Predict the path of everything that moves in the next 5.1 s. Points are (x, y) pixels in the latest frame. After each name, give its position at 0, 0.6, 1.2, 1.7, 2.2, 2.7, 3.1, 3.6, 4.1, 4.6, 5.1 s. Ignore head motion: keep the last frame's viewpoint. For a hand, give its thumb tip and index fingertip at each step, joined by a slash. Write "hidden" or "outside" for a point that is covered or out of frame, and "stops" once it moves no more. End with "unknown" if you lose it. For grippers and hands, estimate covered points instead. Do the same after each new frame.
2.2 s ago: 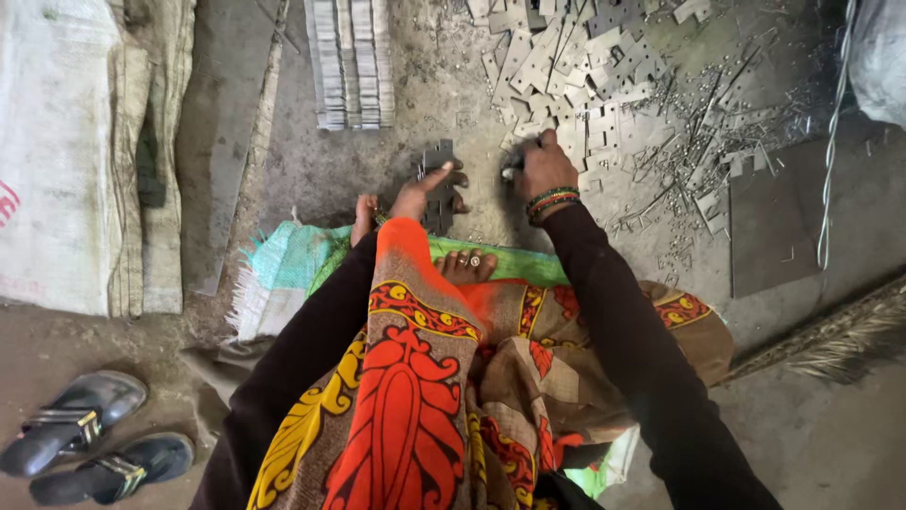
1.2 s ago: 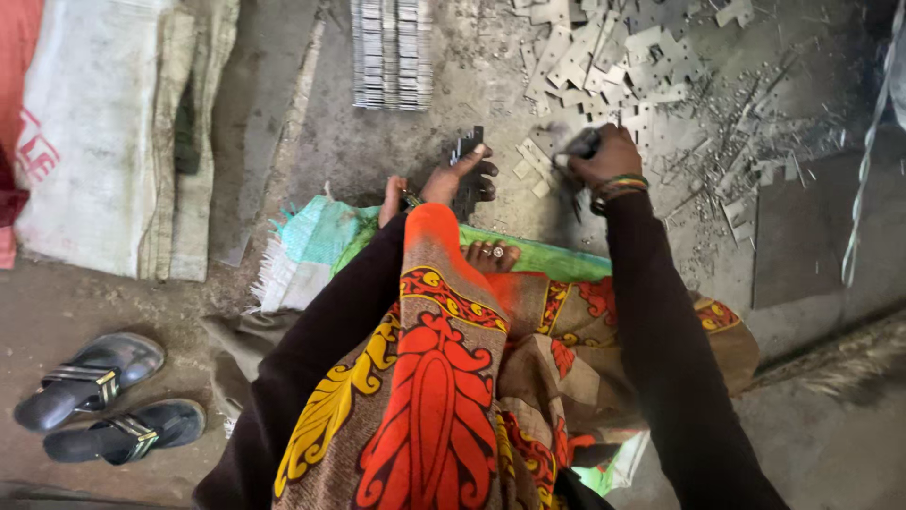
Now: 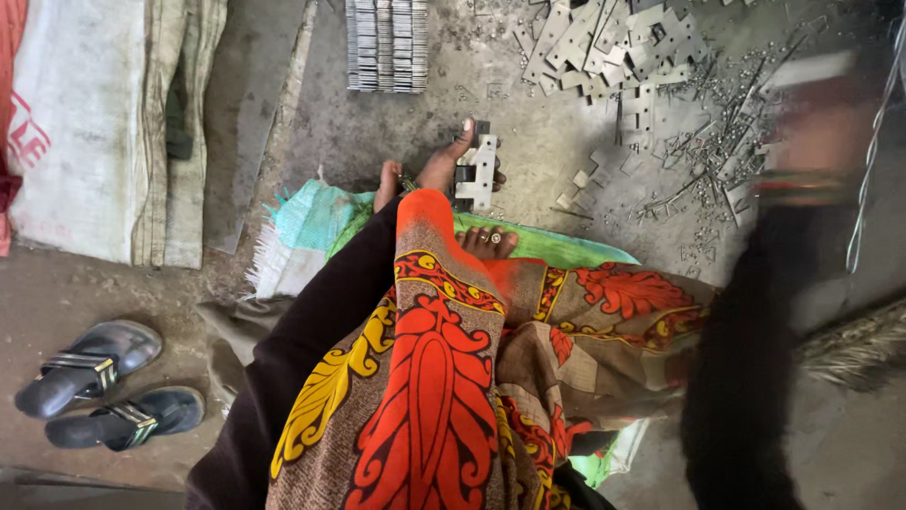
stack of notched metal hinge plates: (476, 167) (457, 159) (442, 164) (458, 161) (464, 162) (472, 163) (469, 163) (469, 141) (472, 146) (469, 155) (471, 158)
left hand: (465, 124)/(498, 149) (431, 127)/(469, 145) (405, 132)/(447, 148) (433, 123)/(474, 141) (449, 126)/(486, 139) (463, 124)/(489, 144) (467, 134)/(490, 146) (460, 118)/(492, 137) (461, 115)/(496, 125) (467, 125)/(492, 136) (462, 125)/(490, 140)
right hand: (605, 150)/(614, 132) (659, 207)/(652, 192) (605, 199)/(591, 177) (671, 131)/(719, 99) (557, 129)/(558, 96) (558, 150)/(546, 109) outside (584, 53)/(565, 5) (576, 98)/(594, 47) (699, 130)/(704, 128) (565, 163)/(588, 160)

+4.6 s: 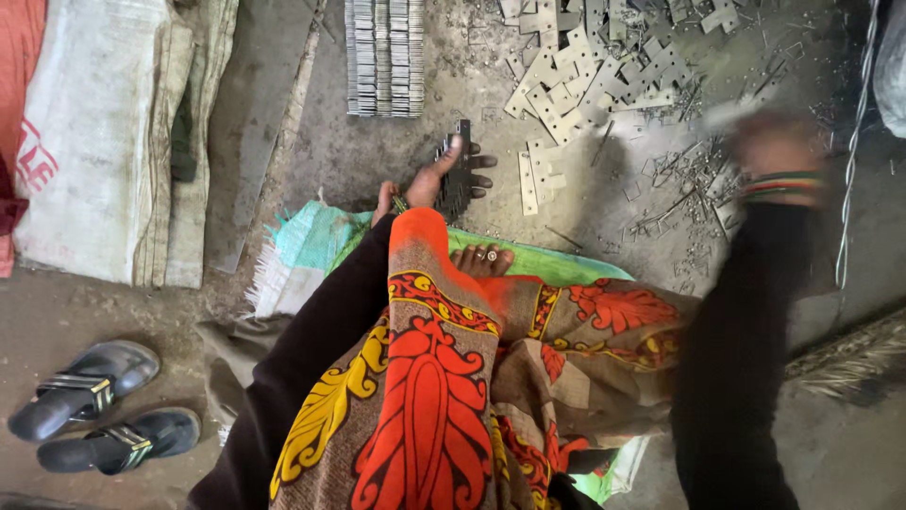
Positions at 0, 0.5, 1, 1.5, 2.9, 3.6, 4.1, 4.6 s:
left hand: (453, 141)/(477, 152) (449, 141)/(476, 156) (447, 135)/(478, 148) (445, 133)/(476, 145) (446, 127)/(482, 135) (445, 132)/(475, 133) (449, 126)/(491, 139) (451, 130)/(483, 136)
right hand: (676, 146)/(680, 145) (549, 178)/(571, 175) (528, 192)/(559, 183) (540, 147)/(562, 124) (582, 110)/(601, 84) (576, 95)/(582, 73) (611, 119)/(621, 93) (572, 137)/(600, 106)

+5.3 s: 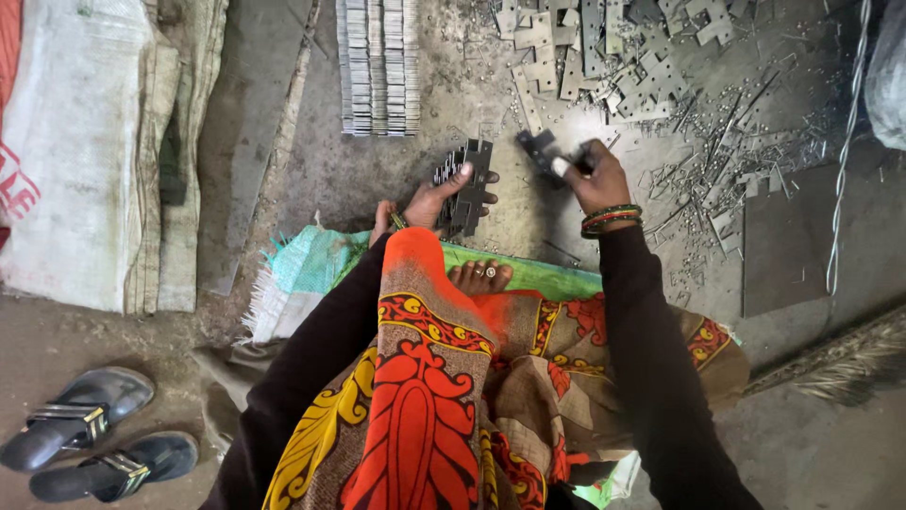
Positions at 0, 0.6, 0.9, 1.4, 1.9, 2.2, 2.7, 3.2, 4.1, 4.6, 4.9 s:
stack of notched metal hinge plates: (466, 187) (466, 198) (457, 185) (465, 186) (461, 186) (455, 187) (465, 172) (449, 155) (462, 169) stops
left hand: (460, 165)/(483, 168) (455, 165)/(487, 183) (442, 161)/(473, 165) (458, 167)/(483, 174) (452, 166)/(477, 165) (421, 148)/(477, 157) (440, 147)/(487, 160) (454, 150)/(461, 145) (453, 149)/(482, 156) (454, 145)/(481, 147) (451, 150)/(479, 154)
right hand: (564, 166)/(574, 154) (632, 107)/(650, 90) (537, 179)/(534, 147) (573, 160)/(578, 145) (607, 172)/(622, 140) (604, 140)/(622, 109) (562, 167)/(600, 148) (513, 157)/(522, 150) (606, 119)/(623, 88) (636, 158)/(641, 132) (602, 152)/(611, 127)

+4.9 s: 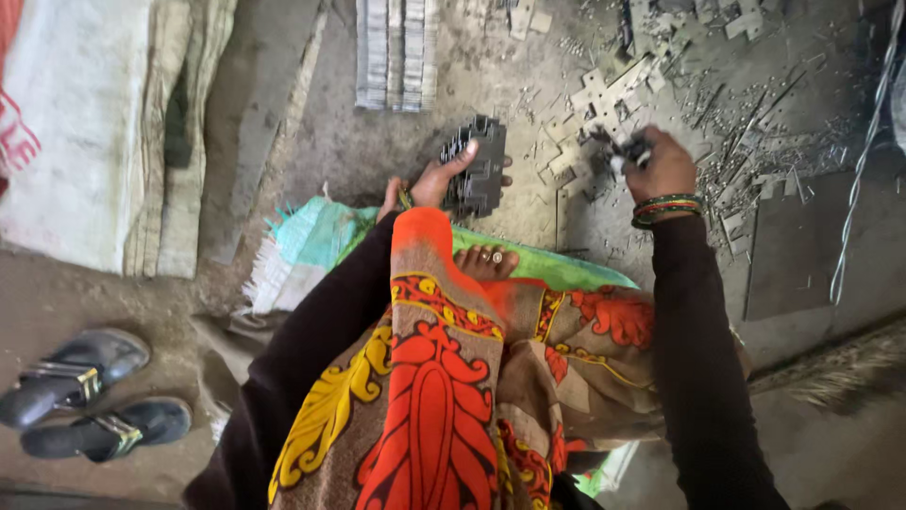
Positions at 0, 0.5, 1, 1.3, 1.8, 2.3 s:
left hand: (467, 148)/(493, 154) (465, 160)/(485, 159) (463, 142)/(501, 152) (462, 141)/(495, 148) (462, 143)/(484, 139) (443, 146)/(493, 147)
right hand: (616, 159)/(627, 135) (606, 99)/(630, 83) (579, 178)/(610, 152) (587, 163)/(606, 154) (526, 183)/(551, 184) (619, 162)/(652, 156)

